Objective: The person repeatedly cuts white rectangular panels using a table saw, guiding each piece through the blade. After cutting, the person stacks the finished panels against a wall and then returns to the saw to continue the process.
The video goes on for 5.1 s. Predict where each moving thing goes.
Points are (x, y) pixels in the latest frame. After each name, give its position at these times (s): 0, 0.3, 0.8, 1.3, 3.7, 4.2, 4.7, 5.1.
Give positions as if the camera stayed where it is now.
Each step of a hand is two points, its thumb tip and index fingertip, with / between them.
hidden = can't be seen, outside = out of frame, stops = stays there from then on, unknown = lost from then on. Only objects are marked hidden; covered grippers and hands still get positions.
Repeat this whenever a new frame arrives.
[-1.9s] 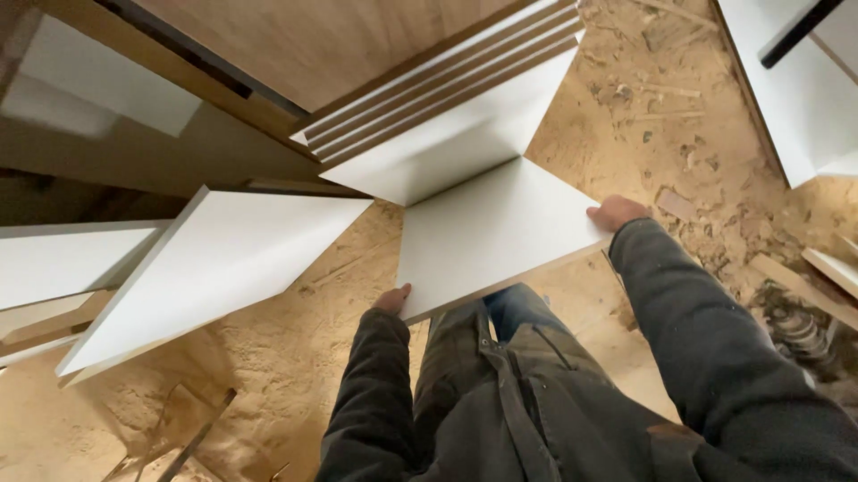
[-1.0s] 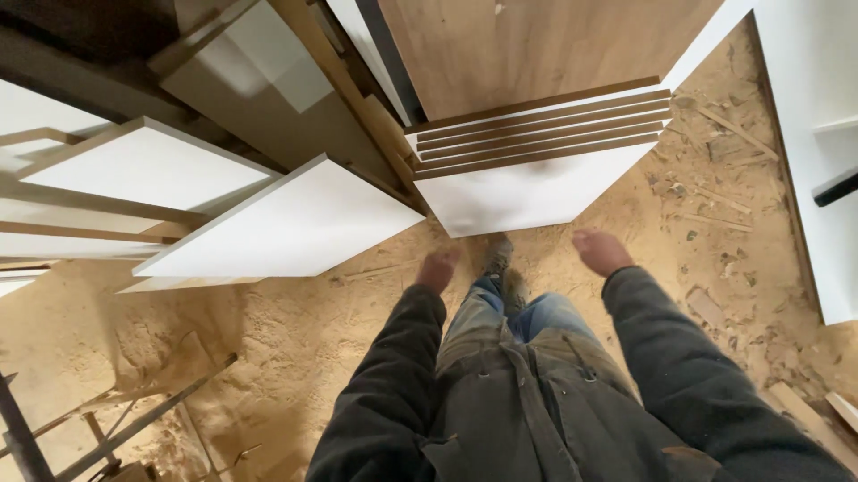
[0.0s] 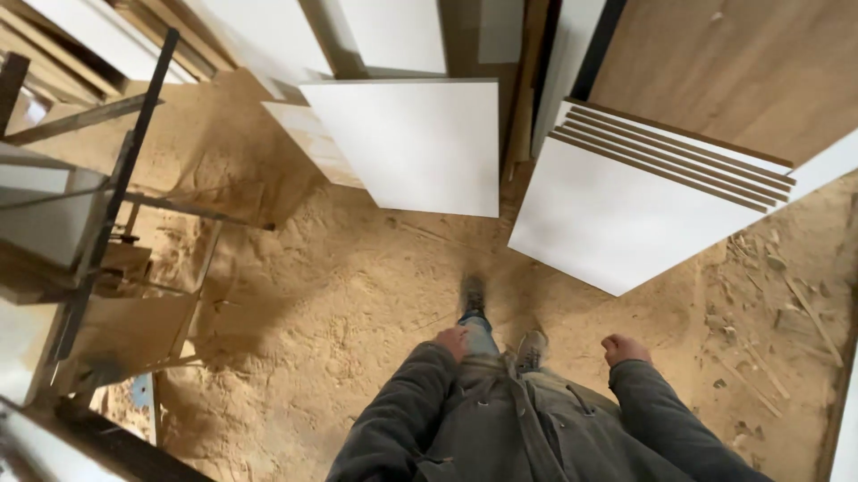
white rectangular panel: (418, 145) (418, 145) (418, 145) (398, 142) (511, 304) (690, 438) outside outside
left hand: (471, 335)/(470, 328) (421, 363)/(423, 363) (365, 321)/(358, 324) (340, 308)/(338, 315) unknown
right hand: (603, 338)/(604, 338) (539, 315)/(552, 317) (451, 290)/(462, 286) (377, 115)/(388, 81) (578, 384)/(557, 383) outside outside outside

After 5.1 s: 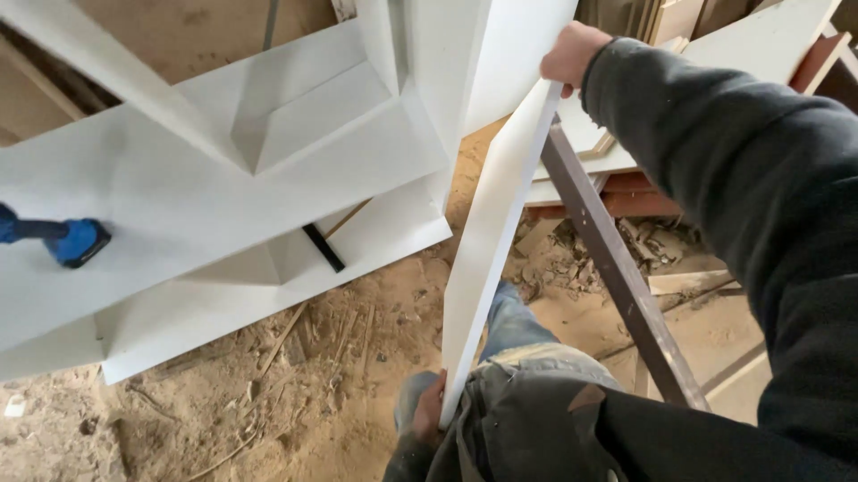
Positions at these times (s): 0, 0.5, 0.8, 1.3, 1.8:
white rectangular panel: (493, 241) (556, 82) (591, 36) (592, 12) outside
left hand: (443, 369)/(467, 374) (470, 220)/(484, 226) (491, 146)/(504, 156) (488, 79)/(491, 91) (435, 39)/(449, 76)
right hand: (548, 70)/(555, 83) outside outside outside outside

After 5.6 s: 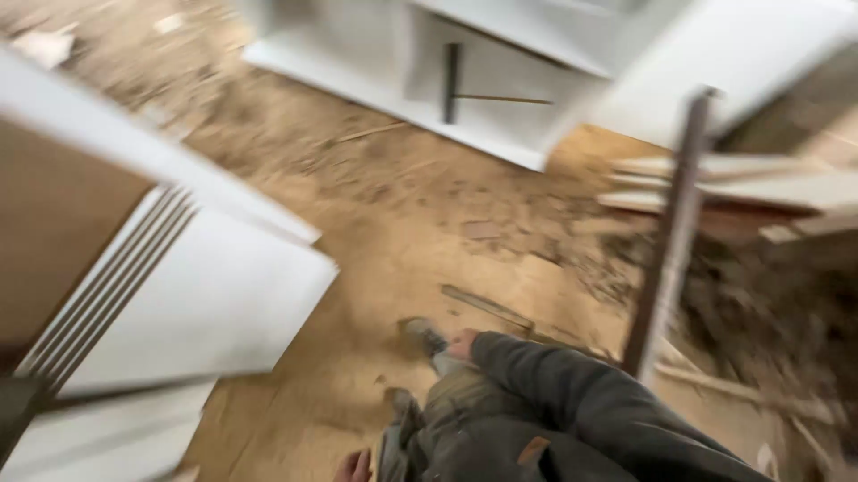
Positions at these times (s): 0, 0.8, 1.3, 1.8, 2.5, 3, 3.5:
left hand: (369, 445)/(371, 447) outside outside outside outside outside outside
right hand: (448, 349)/(452, 346) (310, 366)/(316, 358) (208, 443)/(216, 430) outside outside outside outside

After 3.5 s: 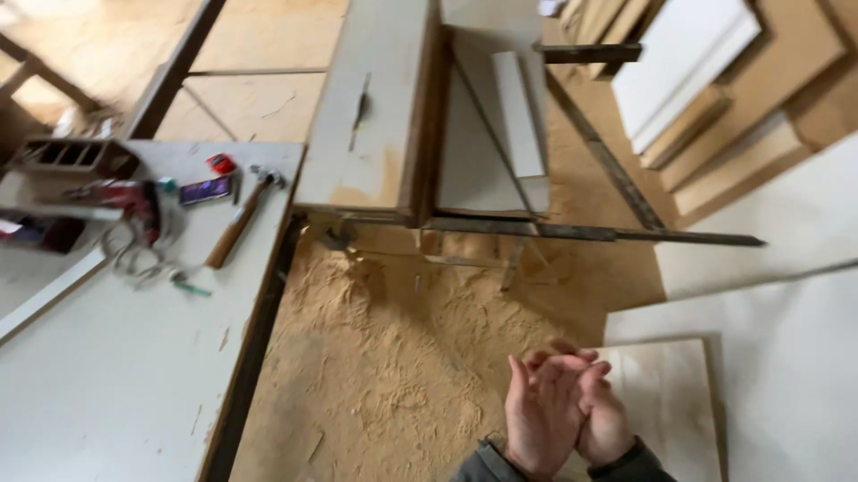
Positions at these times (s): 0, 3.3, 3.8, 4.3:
wooden-handled claw hammer: (243, 217) (155, 324) (151, 292) (180, 278)
white sliding saw table with metal fence: (127, 315) hidden hidden outside
right hand: (577, 352)/(553, 363) (183, 352)/(169, 346) (185, 297)/(160, 295) outside

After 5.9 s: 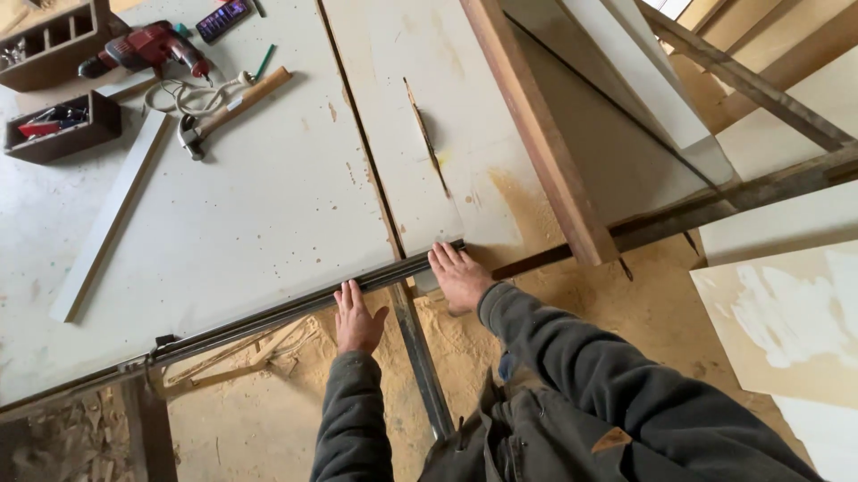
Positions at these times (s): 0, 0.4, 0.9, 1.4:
left hand: (386, 308)/(349, 279) (384, 307)/(348, 281) (387, 301)/(347, 277) (384, 329)/(405, 354)
right hand: (451, 292)/(433, 251) (450, 288)/(433, 251) (488, 342)/(489, 342) (590, 405)/(603, 415)

